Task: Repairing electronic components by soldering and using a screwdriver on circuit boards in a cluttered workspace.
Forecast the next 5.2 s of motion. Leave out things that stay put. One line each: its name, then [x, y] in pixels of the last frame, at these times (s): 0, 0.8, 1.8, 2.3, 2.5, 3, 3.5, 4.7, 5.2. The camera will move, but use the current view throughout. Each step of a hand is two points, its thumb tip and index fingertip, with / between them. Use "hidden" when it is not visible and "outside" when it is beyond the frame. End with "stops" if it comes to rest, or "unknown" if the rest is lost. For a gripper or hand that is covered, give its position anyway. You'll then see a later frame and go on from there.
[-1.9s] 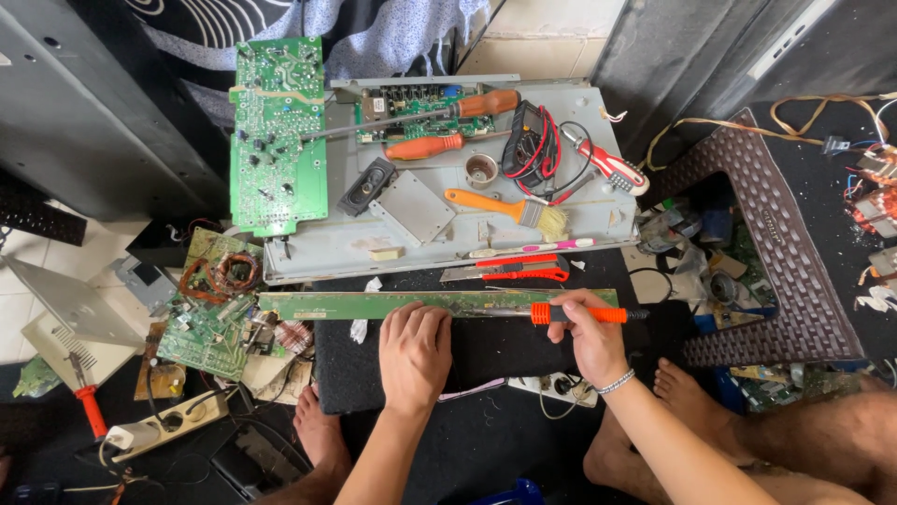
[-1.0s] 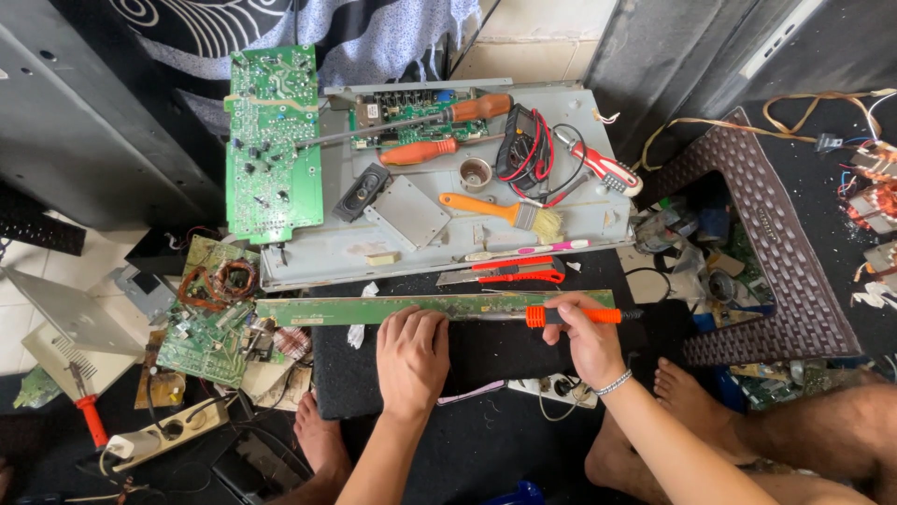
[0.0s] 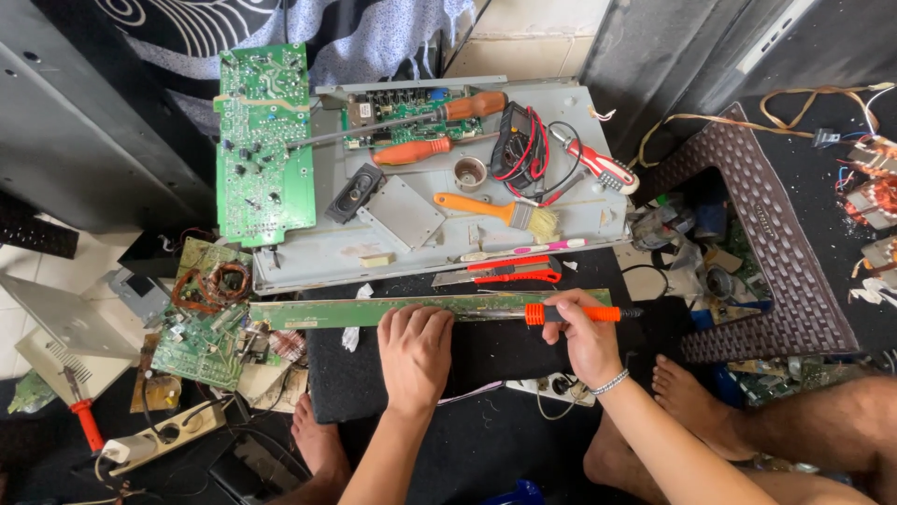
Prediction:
orange soldering iron: [544, 313] [542, 315] [551, 312] [515, 327] [515, 330] [532, 315] [553, 308] [543, 311] [544, 312]
thin silver solder wire: hidden hidden hidden [492, 423] [491, 427] [411, 464] [420, 377] stops
left hand: [451, 318]/[448, 313] [451, 317]/[449, 312] [442, 325]/[438, 320] [506, 359]/[503, 361] [505, 357]/[502, 358] [463, 337]/[462, 337] [437, 324]/[435, 319] stops
right hand: [563, 303]/[550, 305] [561, 305]/[548, 305] [573, 302]/[558, 304] [516, 357]/[511, 336] [517, 357]/[510, 338] [526, 342]/[525, 323] [575, 295]/[561, 300] [562, 298]/[549, 303] [562, 299]/[549, 304]

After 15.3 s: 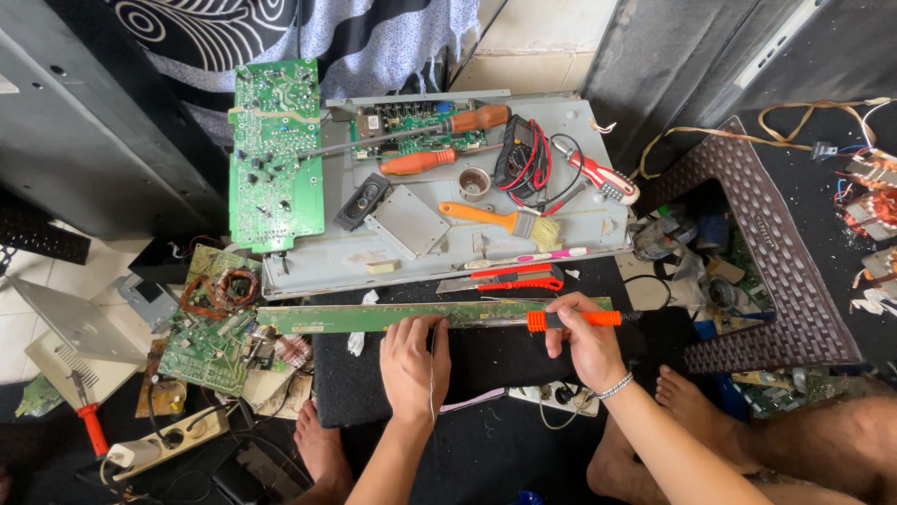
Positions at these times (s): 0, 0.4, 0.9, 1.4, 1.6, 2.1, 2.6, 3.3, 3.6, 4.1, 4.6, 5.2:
orange soldering iron: [545, 320] [547, 319] [546, 319] [554, 315] [570, 308] [732, 220] [644, 262] [531, 281] [525, 285] stops
right hand: [564, 307]/[552, 312] [565, 307]/[552, 310] [564, 307]/[552, 311] [573, 302]/[559, 306] [596, 298]/[580, 296] [765, 220]/[758, 213] [662, 257]/[657, 253] [545, 271]/[538, 270] [534, 273]/[529, 273] stops

